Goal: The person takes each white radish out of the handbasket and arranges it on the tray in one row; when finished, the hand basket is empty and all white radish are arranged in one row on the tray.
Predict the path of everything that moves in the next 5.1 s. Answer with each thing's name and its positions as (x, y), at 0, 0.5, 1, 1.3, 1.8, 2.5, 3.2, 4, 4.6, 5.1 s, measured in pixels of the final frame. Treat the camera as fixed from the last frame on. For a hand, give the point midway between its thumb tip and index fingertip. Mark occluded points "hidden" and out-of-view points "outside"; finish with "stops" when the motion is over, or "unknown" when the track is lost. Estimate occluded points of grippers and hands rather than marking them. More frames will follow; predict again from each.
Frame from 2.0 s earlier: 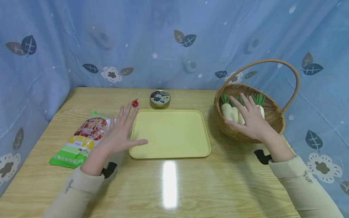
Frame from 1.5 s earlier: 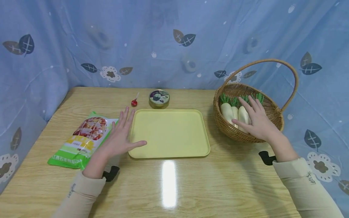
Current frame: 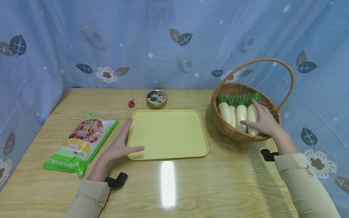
white radish with green leaves: (252, 119) (252, 119) (253, 118) (253, 118) (253, 114) (247, 113) (238, 119) (218, 125) (200, 130) (189, 132)
right hand: (249, 109) (250, 112) (250, 111) (251, 109) (252, 104) (247, 104) (236, 110) (216, 116) (197, 121) (186, 124)

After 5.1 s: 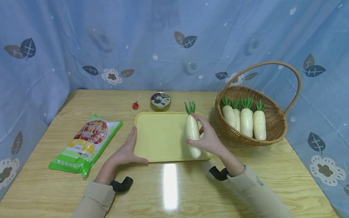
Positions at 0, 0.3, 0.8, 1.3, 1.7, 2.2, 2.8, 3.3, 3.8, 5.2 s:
white radish with green leaves: (193, 136) (187, 135) (178, 136) (168, 140) (161, 141) (155, 142) (145, 142) (142, 139) stops
right hand: (189, 127) (183, 127) (174, 128) (164, 132) (157, 134) (150, 136) (140, 134) (137, 133) (137, 133) (154, 129)

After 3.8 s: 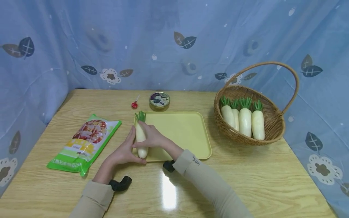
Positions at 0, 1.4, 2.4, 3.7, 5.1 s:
right hand: (136, 133) (154, 128) (180, 123) (217, 115) (246, 111)

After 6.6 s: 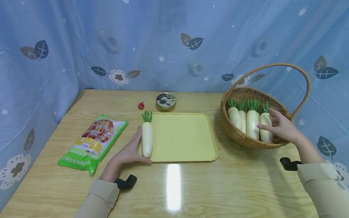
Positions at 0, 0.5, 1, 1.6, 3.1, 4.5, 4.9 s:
white radish with green leaves: (266, 127) (266, 127) (266, 127) (266, 127) (263, 119) (232, 131) (222, 132)
right hand: (266, 116) (265, 117) (265, 119) (265, 120) (263, 109) (229, 121) (218, 122)

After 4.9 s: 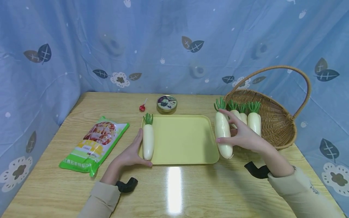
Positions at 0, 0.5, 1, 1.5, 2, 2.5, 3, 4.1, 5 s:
white radish with green leaves: (223, 134) (208, 135) (196, 135) (187, 136) (180, 139) (172, 140) (166, 142) (160, 143) (160, 142)
right hand: (219, 124) (204, 126) (193, 127) (183, 128) (176, 131) (167, 133) (161, 136) (154, 137) (160, 132)

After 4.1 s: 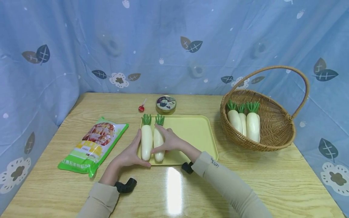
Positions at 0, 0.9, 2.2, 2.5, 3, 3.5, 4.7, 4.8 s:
right hand: (154, 138) (159, 132) (194, 124) (205, 121) (226, 116) (241, 115) (256, 115) (257, 115)

